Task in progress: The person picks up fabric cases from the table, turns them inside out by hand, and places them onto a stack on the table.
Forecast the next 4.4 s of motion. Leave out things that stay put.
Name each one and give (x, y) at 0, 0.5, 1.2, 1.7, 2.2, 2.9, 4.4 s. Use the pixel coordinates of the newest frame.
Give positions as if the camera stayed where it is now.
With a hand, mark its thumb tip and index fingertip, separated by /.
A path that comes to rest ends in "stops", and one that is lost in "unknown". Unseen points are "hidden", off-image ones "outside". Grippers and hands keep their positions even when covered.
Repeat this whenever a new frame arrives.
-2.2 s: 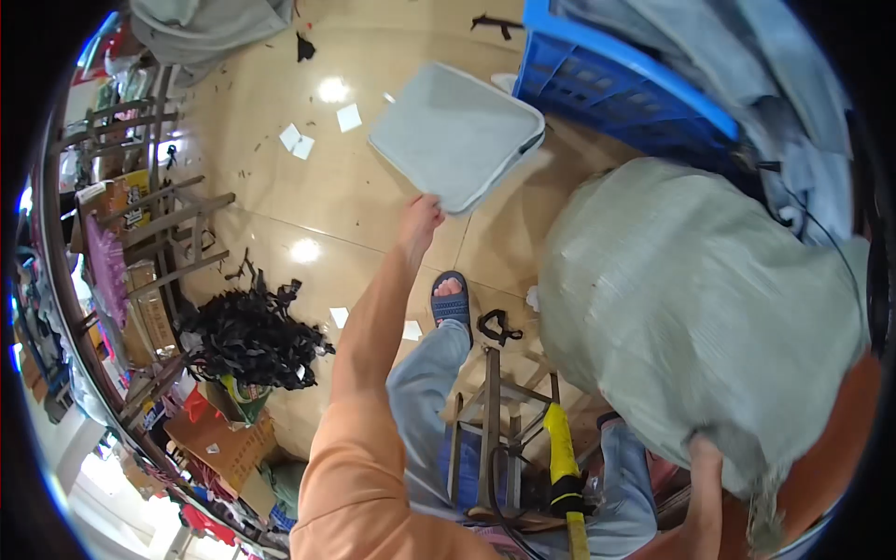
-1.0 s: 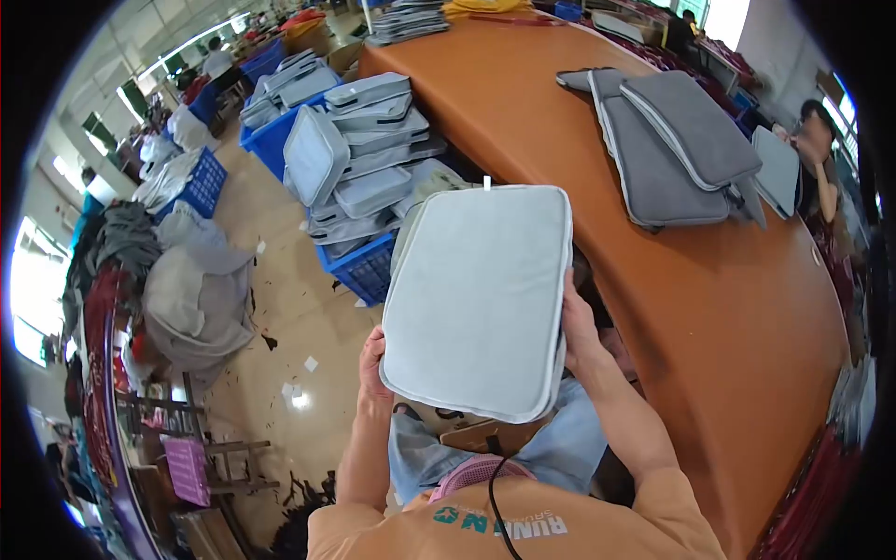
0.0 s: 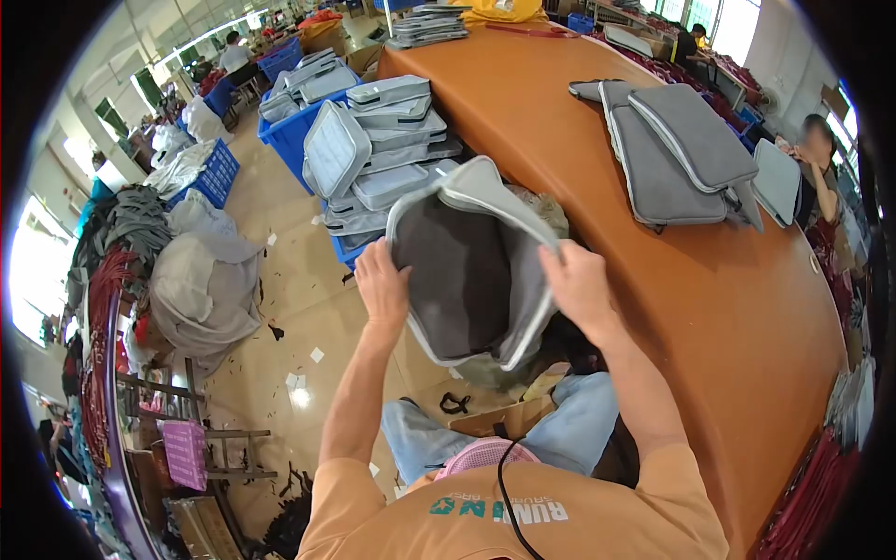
grey fabric laptop sleeve: (473, 266) (408, 293) (534, 370) (550, 366) (557, 349) (577, 373) (513, 371)
left hand: (397, 259)/(390, 243) (427, 321)/(424, 292) (572, 376)/(588, 341) (581, 382)/(578, 375) (607, 368)/(599, 378) (554, 346)/(534, 318) (474, 316)/(469, 336)
right hand: (547, 254)/(555, 264) (421, 334)/(438, 309) (580, 412)/(586, 388) (625, 298)/(615, 306) (568, 381)/(576, 374) (632, 379)/(648, 364) (564, 329)/(563, 339)

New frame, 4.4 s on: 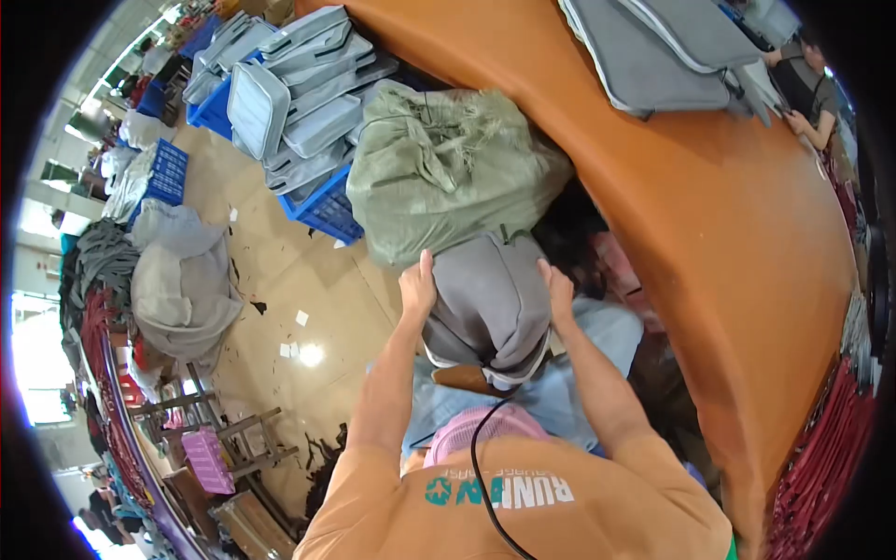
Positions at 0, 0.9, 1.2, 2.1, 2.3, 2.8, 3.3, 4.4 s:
grey fabric laptop sleeve: (486, 308) (525, 276) (506, 294) (514, 319) (501, 305) (477, 326) (505, 334) (524, 326)
left hand: (425, 252)/(427, 275) (467, 350)/(471, 336) (417, 357)/(425, 336) (427, 329)/(441, 310) (413, 316)/(420, 300) (418, 325)/(398, 295) (536, 342)/(523, 299) (504, 343)/(496, 311)
right hand: (539, 248)/(542, 259) (511, 300)/(537, 312) (628, 272)/(616, 284) (666, 328)/(652, 325) (621, 296)/(607, 302) (596, 294)/(593, 288) (605, 290)/(594, 299) (594, 308)/(587, 307)

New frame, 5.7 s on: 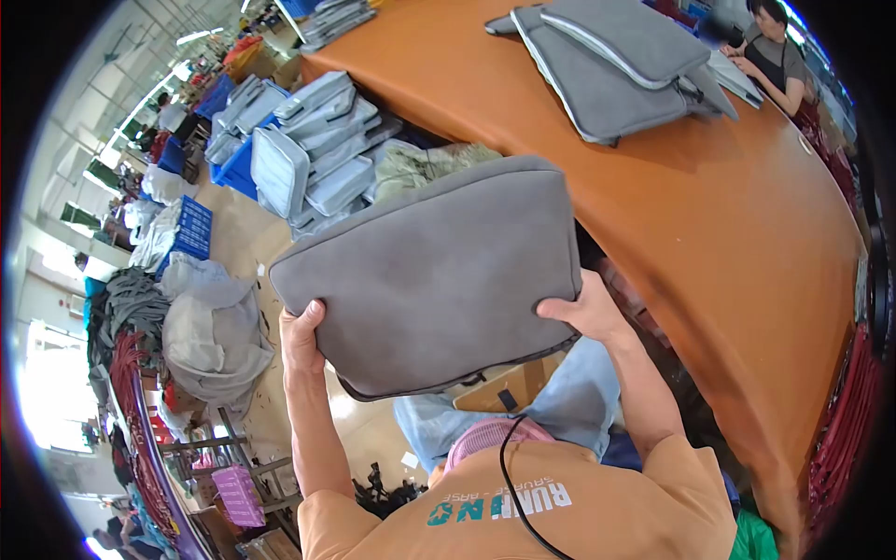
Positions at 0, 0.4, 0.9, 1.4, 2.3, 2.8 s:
grey fabric laptop sleeve: (431, 277) (420, 235) outside (639, 39) stops
wooden stool with taped seat: (507, 388) (507, 388) (507, 388) (507, 395) (483, 397) (488, 394)
left hand: (319, 301)/(320, 288) (297, 266)/(302, 262) (436, 322)/(433, 308) (477, 408)/(466, 403) (423, 368)/(425, 373) (321, 524)/(333, 535)
right hand: (541, 304)/(541, 271) (541, 268)/(542, 239) (680, 46)/(677, 71) (638, 268)/(662, 233) (637, 266)/(654, 232) (637, 292)/(658, 260)

